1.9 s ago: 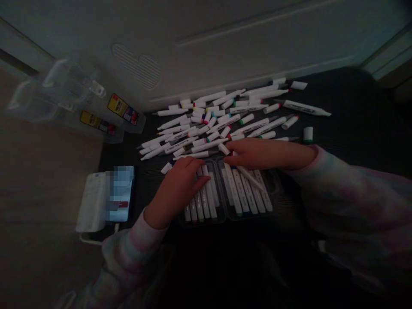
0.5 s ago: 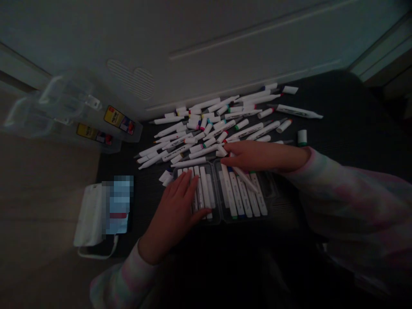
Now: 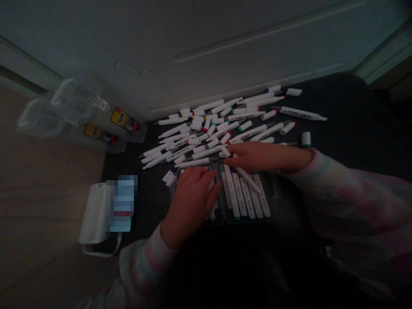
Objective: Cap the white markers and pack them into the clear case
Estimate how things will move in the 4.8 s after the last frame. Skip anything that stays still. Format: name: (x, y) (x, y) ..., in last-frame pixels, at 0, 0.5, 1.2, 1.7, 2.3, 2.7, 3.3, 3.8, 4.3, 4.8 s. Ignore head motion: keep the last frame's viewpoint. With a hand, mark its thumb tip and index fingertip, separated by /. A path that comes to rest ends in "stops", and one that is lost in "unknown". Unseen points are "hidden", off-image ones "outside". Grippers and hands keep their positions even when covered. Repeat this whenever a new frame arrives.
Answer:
white marker with black band: (242, 173) (241, 172) (242, 172) (242, 172) (242, 172) (242, 171) (242, 170) (242, 171) (252, 168) (249, 167)
white marker with green end: (232, 192) (233, 194) (224, 188) (215, 195) (216, 195) (217, 195) (219, 206) stops
left hand: (218, 185)/(216, 173) (229, 174)/(226, 166) (218, 164)/(213, 160) (211, 170)/(209, 168) (212, 178)/(211, 168) (214, 200)/(211, 171) (213, 206)/(211, 175) (213, 206)/(211, 176) (214, 202)/(212, 175) (236, 173)/(230, 166)
right hand: (225, 162)/(228, 165) (226, 162)/(228, 164) (226, 160)/(227, 164) (229, 162)/(228, 165) (227, 161)/(229, 164) (226, 161)/(230, 164) (227, 162)/(229, 164) (228, 163)/(229, 165) (230, 159)/(236, 161) (232, 159)/(233, 162)

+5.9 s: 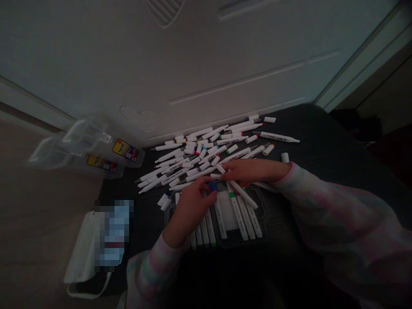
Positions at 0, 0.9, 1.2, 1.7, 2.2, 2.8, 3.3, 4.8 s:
white marker with red band: (245, 181) (246, 182) (246, 182) (245, 182) (241, 193) (255, 180) (250, 188) (248, 190)
white marker with black band: (238, 188) (238, 188) (238, 188) (238, 189) (235, 196) (217, 203) (228, 211) (231, 210)
white marker with blue cap: (219, 211) (217, 213) (217, 213) (213, 191) stops
left hand: (214, 192)/(214, 182) (216, 209)/(214, 183) (216, 209)/(213, 184) (217, 207)/(214, 187) (218, 180)/(216, 177) (212, 183)/(208, 174) (223, 188)/(222, 182) (231, 226)/(226, 194)
right hand: (222, 180)/(225, 183) (222, 180)/(224, 183) (222, 181)/(225, 183) (222, 183)/(222, 184) (218, 198)/(220, 190) (226, 163)/(220, 171) (221, 168)/(223, 171) (223, 170)/(226, 175)

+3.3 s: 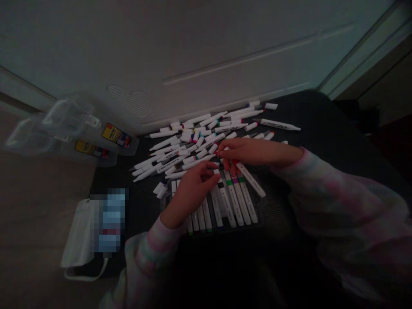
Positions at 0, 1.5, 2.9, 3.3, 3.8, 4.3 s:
white marker with red band: (248, 176) (246, 178) (248, 174) (248, 174) (247, 174) (251, 168)
left hand: (220, 176)/(219, 170) (227, 213)/(222, 183) (228, 212)/(226, 183) (228, 213)/(226, 184) (252, 239)/(244, 189) (248, 235)/(244, 190)
right hand: (218, 156)/(220, 159) (221, 158)/(224, 163) (224, 155)/(223, 159) (223, 155)/(223, 160) (222, 154)/(222, 160) (227, 147)/(230, 154)

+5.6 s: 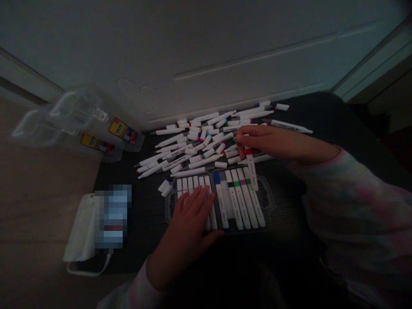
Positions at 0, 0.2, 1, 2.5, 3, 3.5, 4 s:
white marker with red band: (251, 165) (251, 166) (250, 167) (250, 169) (243, 175) (236, 186) (227, 186)
left hand: (217, 232)/(215, 197) (207, 229)/(201, 194) (188, 225)/(193, 203) (143, 194)/(142, 197) (218, 211)/(223, 199) (231, 204)/(228, 192) (230, 200)/(229, 201)
right hand: (237, 139)/(244, 154) (236, 139)/(242, 152) (236, 141)/(240, 153) (234, 144)/(239, 155) (227, 151)/(230, 161) (223, 159)/(226, 170) (222, 161)/(220, 164)

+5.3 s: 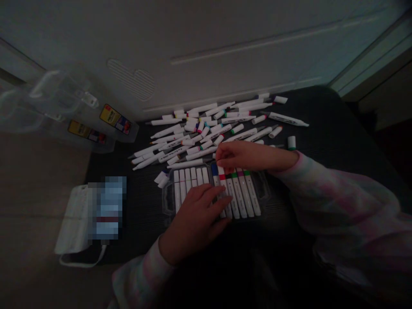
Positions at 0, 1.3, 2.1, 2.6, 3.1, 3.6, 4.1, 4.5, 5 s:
left hand: (225, 220)/(231, 201) (228, 228)/(232, 202) (228, 228)/(231, 202) (229, 227)/(231, 202) (228, 227)/(231, 202) (228, 227)/(232, 202) (228, 228)/(231, 202) (229, 228)/(232, 202) (176, 199)/(174, 192)
right hand: (218, 165)/(219, 166) (222, 167)/(220, 167) (222, 169)/(218, 166) stops

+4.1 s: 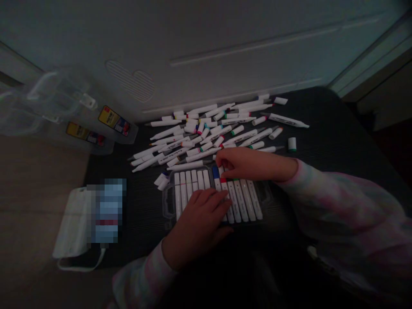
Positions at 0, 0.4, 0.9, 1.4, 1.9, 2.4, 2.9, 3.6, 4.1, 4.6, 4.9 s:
clear plastic marker case: (216, 197) (216, 197) (216, 197) (216, 197) (216, 199) (214, 207) (220, 203) (210, 199) (208, 194) (204, 175) (203, 174)
left hand: (229, 231)/(232, 204) (230, 231)/(232, 204) (176, 202)/(174, 195) (166, 197)/(166, 195) (165, 198)/(166, 198) (181, 196)/(186, 195) (213, 211)/(217, 187) (191, 197)/(187, 187) (193, 190)/(191, 170) (187, 169)/(180, 154) (189, 170)/(180, 157)
right hand: (224, 175)/(219, 168) (225, 175)/(219, 169) (224, 174)/(221, 170) (253, 146)/(252, 151) (266, 183)/(263, 183) (257, 198)/(243, 188) (217, 258)/(216, 203) (231, 234)/(219, 201) (233, 194)/(228, 170) (227, 157)/(228, 136) (228, 158)/(228, 140)

